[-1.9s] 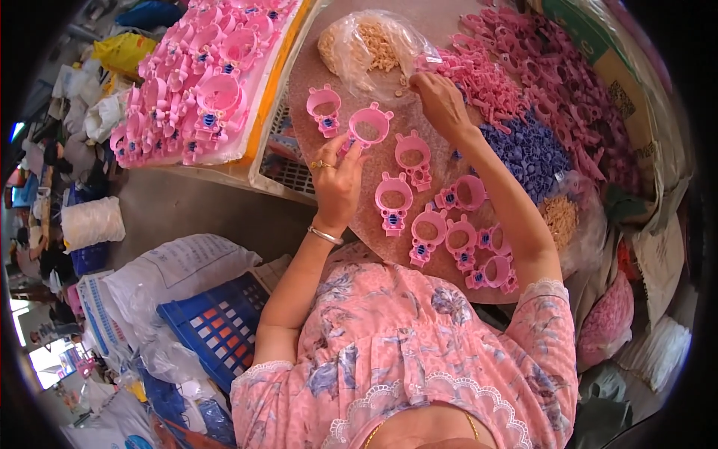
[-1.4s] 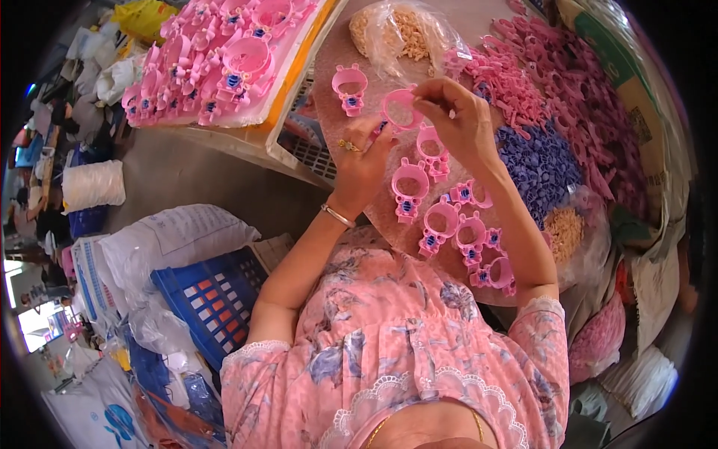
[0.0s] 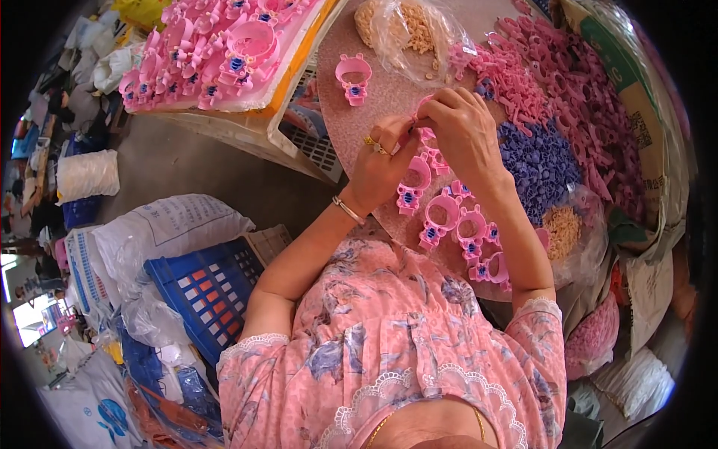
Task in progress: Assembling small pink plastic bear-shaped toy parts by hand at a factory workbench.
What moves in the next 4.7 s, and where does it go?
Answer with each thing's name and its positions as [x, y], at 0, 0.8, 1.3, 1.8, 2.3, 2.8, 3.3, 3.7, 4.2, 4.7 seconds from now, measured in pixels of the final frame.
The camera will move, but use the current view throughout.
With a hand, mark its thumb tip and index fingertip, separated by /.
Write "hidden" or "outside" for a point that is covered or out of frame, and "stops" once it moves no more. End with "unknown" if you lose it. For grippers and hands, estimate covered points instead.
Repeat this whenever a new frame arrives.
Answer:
pink bear-shaped toy frame: [423, 112] [418, 111] [421, 119] [393, 100] [388, 107] [380, 111] [378, 112] [391, 114] [406, 104] [415, 108]
left hand: [412, 145]/[418, 131] [406, 138]/[394, 118] [405, 148]/[404, 126] [385, 125]/[376, 98] [383, 131]/[372, 106] [376, 131]/[369, 110] [374, 132]/[366, 111] [384, 136]/[380, 112] [396, 130]/[391, 103] [408, 134]/[400, 107]
right hand: [431, 122]/[428, 113] [431, 103]/[430, 78] [411, 123]/[419, 82] [439, 68]/[430, 57] [488, 99]/[479, 87] [564, 206]/[571, 202] [555, 222]/[560, 213] [490, 160]/[487, 149] [472, 123]/[457, 117] [463, 130]/[450, 132]

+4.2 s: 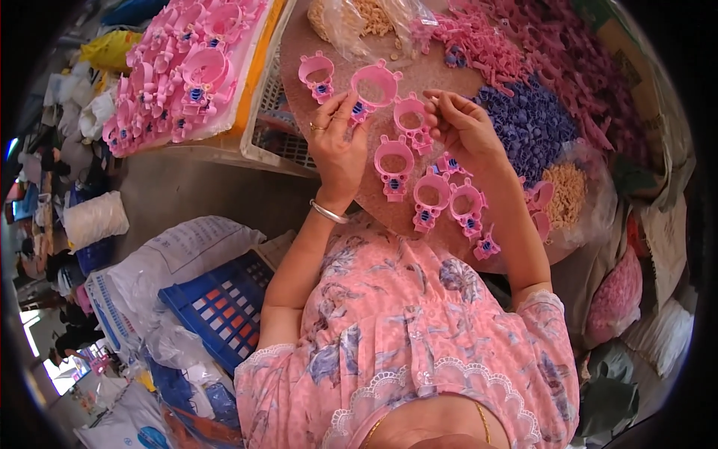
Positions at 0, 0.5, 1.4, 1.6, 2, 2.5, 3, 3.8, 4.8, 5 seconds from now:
pink bear-shaped toy frame: [371, 91] [381, 93] [402, 100] [388, 99] [405, 109] [397, 115] [390, 132] [368, 110] [379, 117] [378, 117]
left hand: [368, 119]/[355, 94] [380, 121]/[364, 95] [382, 130]/[379, 103] [377, 130]/[364, 102] [390, 147]/[378, 115] [378, 140]/[356, 115] [392, 158]/[372, 124] [380, 145]/[355, 116] [384, 154]/[363, 128] [380, 154]/[361, 129]
right hand: [445, 95]/[428, 92] [434, 104]/[422, 109] [405, 122]/[405, 103] [401, 129]/[412, 95] [419, 99]/[415, 95] [413, 116]/[412, 103] [408, 132]/[406, 114] [394, 143]/[391, 131] [395, 133]/[398, 128] [391, 133]/[394, 129]

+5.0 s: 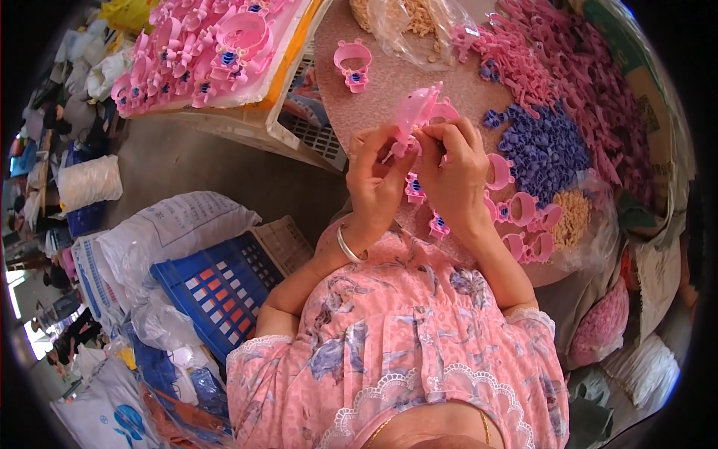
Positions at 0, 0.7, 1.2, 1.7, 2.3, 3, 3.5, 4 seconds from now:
pink bear-shaped toy frame: [415, 116] [411, 109] [413, 110] [421, 120] [433, 117] [395, 88] [397, 86] [403, 80]
small pink plastic piece: hidden hidden hidden hidden hidden hidden [477, 93] [450, 97]
left hand: [410, 153]/[396, 125] [412, 144]/[395, 113] [420, 149]/[398, 118] [410, 155]/[400, 124] [418, 163]/[428, 131] [375, 96]/[381, 90] [380, 100]/[383, 91] [388, 93]/[391, 83]
right hand: [425, 134]/[430, 131] [431, 135]/[433, 126] [433, 137]/[436, 130] [419, 145]/[439, 119] [445, 101]/[427, 114] [492, 86]/[497, 64] [482, 100]/[481, 91] [462, 93]/[451, 87]

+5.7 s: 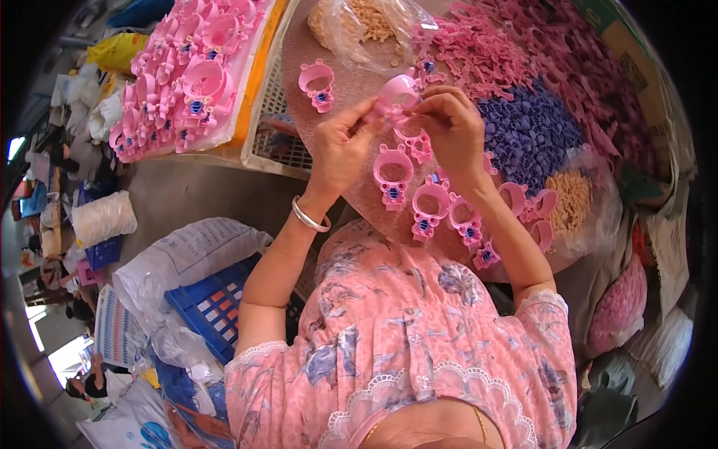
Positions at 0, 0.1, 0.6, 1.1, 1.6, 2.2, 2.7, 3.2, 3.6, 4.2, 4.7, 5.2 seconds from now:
pink bear-shaped toy frame: [396, 98] [387, 103] [377, 97] [399, 95] [402, 111] [408, 110] [399, 92] [114, 48] outside hidden hidden hidden
pink bear-shaped toy frame: [317, 84] [317, 84] [317, 84] [317, 84] [317, 84] [317, 84] [317, 84] [317, 84] [317, 84] [317, 84] [317, 84] [327, 100]
left hand: [380, 117]/[379, 97] [372, 116]/[373, 103] [364, 109]/[366, 98] [384, 113]/[382, 93] [386, 126]/[389, 102] [389, 115]/[394, 102] [377, 111]/[377, 95] [122, 50]/[120, 49] outside outside [328, 133]/[307, 117] [333, 124]/[311, 104]
right hand: [417, 116]/[419, 109] [409, 118]/[411, 108] [464, 102]/[471, 97] [409, 123]/[401, 110] [414, 122]/[412, 117] [406, 98]/[400, 69] [396, 59]/[389, 18] [524, 70]/[529, 41] [549, 92]/[551, 76] [554, 102]/[554, 92] [504, 115]/[497, 110] [456, 92]/[445, 83]

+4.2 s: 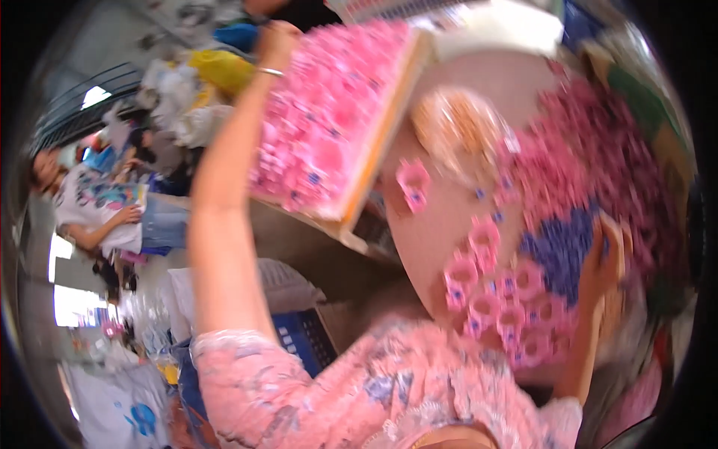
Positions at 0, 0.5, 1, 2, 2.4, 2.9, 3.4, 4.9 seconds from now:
pink bear-shaped toy frame: [413, 184] [413, 184] [425, 199] [428, 206] [431, 207] [442, 216] [458, 233] [434, 225]
left hand: [295, 35]/[295, 33] [420, 226]/[407, 209] [425, 219]/[411, 197] [436, 227]/[414, 206] [433, 227]/[415, 209] [445, 241]/[430, 209] [460, 258]/[445, 228] [468, 244]/[467, 235]
right hand: [602, 227]/[603, 219] [560, 239]/[556, 234] [527, 210]/[521, 201] [499, 179]/[496, 172] [520, 261]/[518, 255] [473, 243]/[468, 240] [468, 256]/[473, 251] [522, 254]/[524, 247]

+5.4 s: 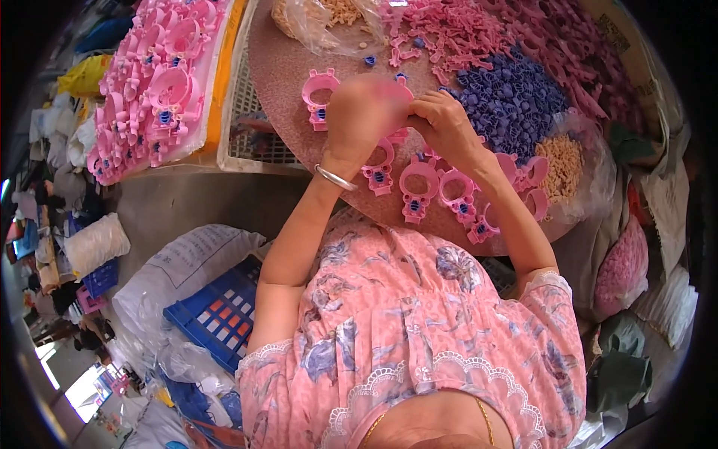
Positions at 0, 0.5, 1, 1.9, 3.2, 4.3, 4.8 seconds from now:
pink bear-shaped toy frame: [392, 106] [405, 93] [382, 96] [387, 105] [398, 124] [398, 118] [401, 123]
small blue plastic piece: hidden hidden hidden [403, 126] [409, 145] stops
left hand: [378, 93]/[372, 89] [391, 87]/[385, 83] [361, 82]/[368, 89] [369, 88]/[379, 91] [387, 100]/[395, 109] [384, 98]/[389, 99] [392, 103]/[392, 101]
right hand: [406, 123]/[402, 114] [415, 117]/[406, 107] [455, 93]/[450, 83] [408, 137]/[403, 112] [424, 125]/[416, 114] [422, 138]/[425, 117] [420, 126]/[416, 115]

